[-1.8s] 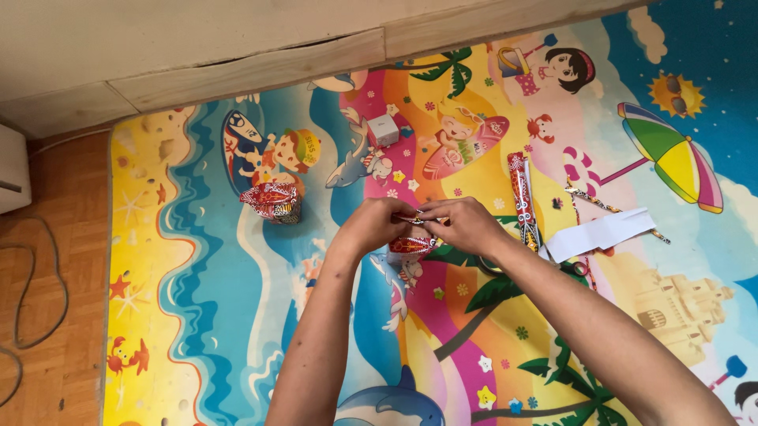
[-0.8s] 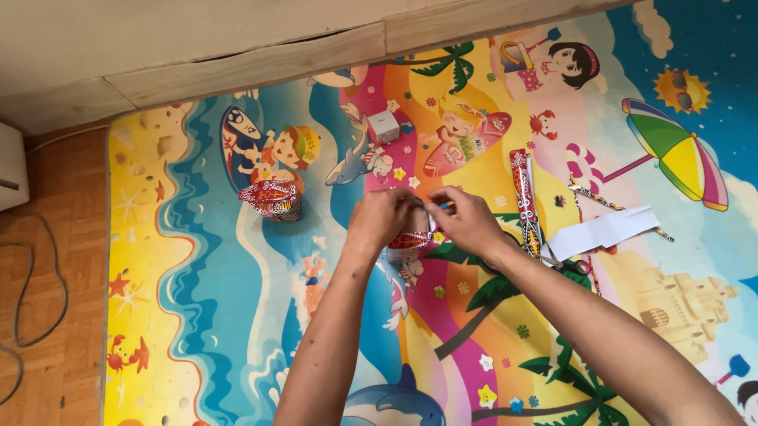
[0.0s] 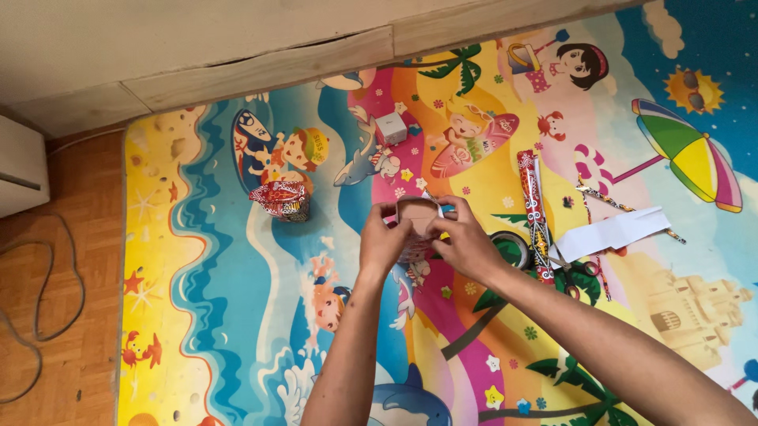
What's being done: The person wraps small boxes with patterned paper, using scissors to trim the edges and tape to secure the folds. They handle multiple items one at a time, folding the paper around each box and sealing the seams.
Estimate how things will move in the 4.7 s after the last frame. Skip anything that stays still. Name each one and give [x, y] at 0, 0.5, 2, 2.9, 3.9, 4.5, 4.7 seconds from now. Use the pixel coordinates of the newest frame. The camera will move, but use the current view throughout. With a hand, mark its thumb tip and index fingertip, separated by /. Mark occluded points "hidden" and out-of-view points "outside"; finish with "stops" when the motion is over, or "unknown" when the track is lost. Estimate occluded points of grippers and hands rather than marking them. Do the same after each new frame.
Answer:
left hand: [405, 220]/[393, 206] [412, 226]/[400, 202] [417, 237]/[413, 234] [418, 197]/[425, 191] [418, 202]/[419, 199] [402, 208]/[404, 195] [404, 207]/[407, 199]
right hand: [432, 243]/[430, 233] [445, 232]/[436, 212] [432, 237]/[427, 222] [431, 247]/[427, 239] stops

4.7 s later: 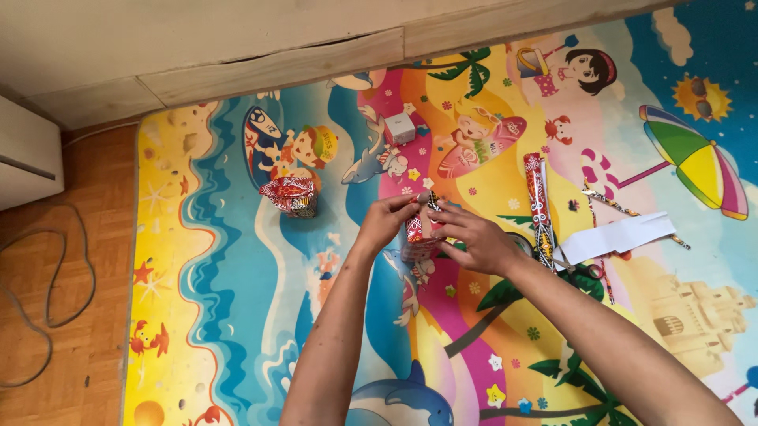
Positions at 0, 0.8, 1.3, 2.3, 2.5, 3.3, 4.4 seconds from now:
left hand: [414, 206]/[417, 198] [422, 204]/[422, 200] [421, 204]/[424, 199] [424, 243]/[415, 235] [423, 243]/[417, 232] [420, 221]/[413, 217] [420, 231]/[422, 203]
right hand: [440, 245]/[436, 235] [435, 205]/[435, 205] [437, 204]/[434, 200] [444, 240]/[440, 234] [442, 240]/[440, 235] [436, 224]/[443, 223] [433, 225]/[434, 211]

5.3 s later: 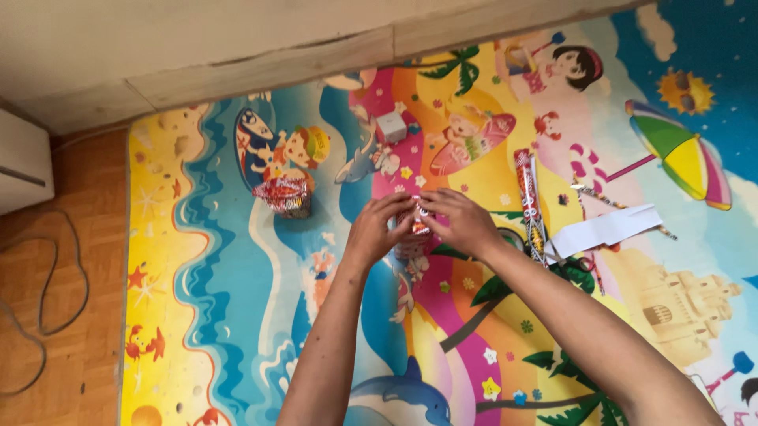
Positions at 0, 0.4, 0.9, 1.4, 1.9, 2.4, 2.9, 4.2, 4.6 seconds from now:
roll of black tape: [509, 240] [509, 240] [509, 240] [511, 247] [500, 241] [502, 228] [538, 300] [515, 311] [507, 314]
black-handled scissors: [563, 263] [563, 265] [564, 267] [588, 251] [561, 239] [579, 245] [753, 372] [604, 356] [599, 335]
left hand: [410, 219]/[411, 202] [406, 226]/[401, 200] [394, 213]/[372, 176] [522, 276]/[521, 249] [498, 267]/[501, 254] [514, 269]/[507, 234] [548, 283]/[546, 265] [538, 293]/[538, 267] [535, 298]/[534, 274]
right hand: [422, 219]/[421, 204] [488, 210]/[485, 185] [567, 286]/[573, 258] [586, 269]/[591, 251] [541, 249]/[547, 231] [539, 232]/[555, 216] [608, 305]/[620, 257] [562, 370]/[559, 300] [573, 348]/[592, 296]

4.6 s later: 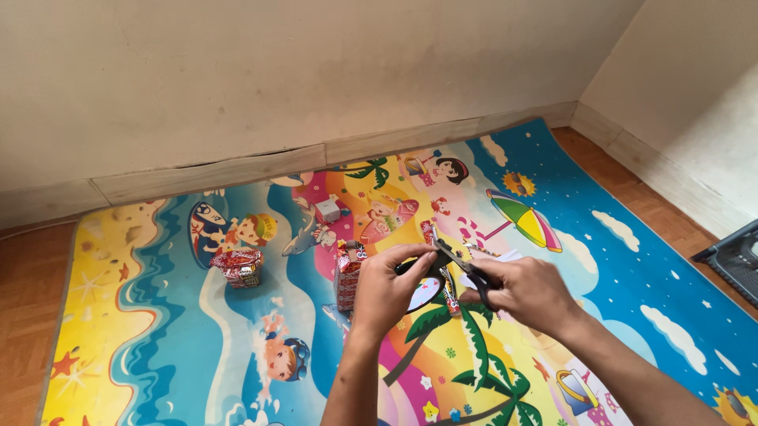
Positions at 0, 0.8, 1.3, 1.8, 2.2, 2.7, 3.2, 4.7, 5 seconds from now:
roll of black tape: [422, 283] [409, 280] [392, 278] [422, 286] [424, 285] [419, 283] [373, 278] [450, 288] [465, 284]
black-handled scissors: [465, 267] [466, 253] [485, 249] [461, 282] [464, 280] [460, 267] [501, 231] [508, 257] [503, 261]
left hand: [432, 256]/[430, 247] [420, 256]/[419, 249] [393, 247]/[394, 236] [428, 260]/[429, 248] [431, 258]/[430, 248] [426, 256]/[426, 246] [375, 253]/[376, 245] [467, 311]/[481, 289] [456, 276]/[454, 270]
right hand: [463, 300]/[467, 269] [477, 268]/[479, 231] [470, 293]/[484, 239] [445, 323]/[453, 255] [448, 320]/[450, 265] [446, 301]/[461, 251] [498, 266]/[519, 201] [517, 277]/[520, 236] [513, 282]/[513, 239]

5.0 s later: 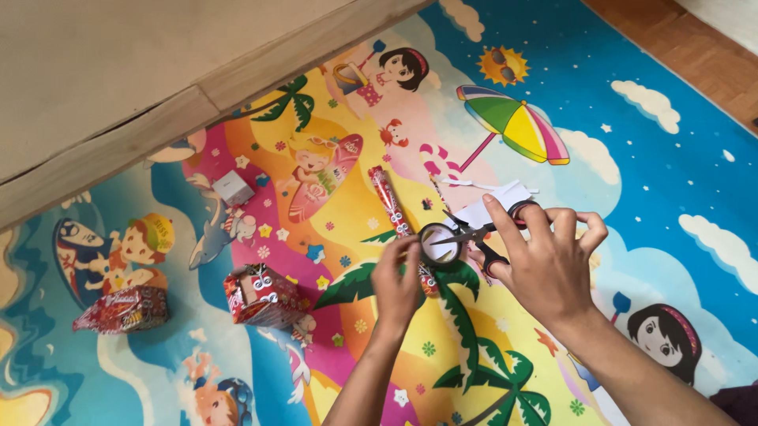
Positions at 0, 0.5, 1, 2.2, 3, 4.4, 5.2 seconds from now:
black-handled scissors: [476, 234] [422, 249] [418, 262] [462, 242] [442, 258] [442, 258] [436, 263]
left hand: [419, 249]/[416, 239] [394, 259]/[379, 259] [378, 275]/[372, 269] [403, 235]/[400, 222] [414, 242]/[414, 238] [411, 264]/[405, 264] [406, 259]/[392, 249]
right hand: [493, 260]/[488, 202] [436, 282]/[417, 227] [427, 291]/[411, 230] [482, 272]/[476, 214] [448, 283]/[436, 222] [444, 288]/[451, 217] [444, 286]/[437, 222]

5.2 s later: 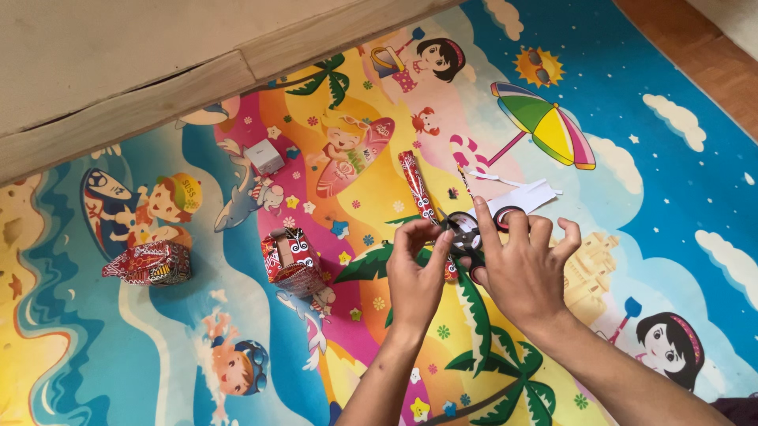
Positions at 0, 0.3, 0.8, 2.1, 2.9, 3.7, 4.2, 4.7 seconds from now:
black-handled scissors: [473, 244] [472, 246] [471, 243] [469, 265] [469, 280] [470, 275] [465, 278] [509, 223]
left hand: [448, 235]/[433, 226] [449, 231]/[445, 235] [460, 251]/[449, 246] [435, 276]/[434, 269] [442, 286]/[435, 277] [437, 294]/[431, 290] [432, 290]/[434, 284] [405, 282]/[403, 277]
right hand: [477, 268]/[479, 204] [476, 272]/[474, 206] [477, 275]/[485, 204] [481, 298]/[466, 221] [480, 308]/[449, 231] [495, 307]/[456, 233] [490, 303]/[451, 235] [525, 259]/[516, 198]

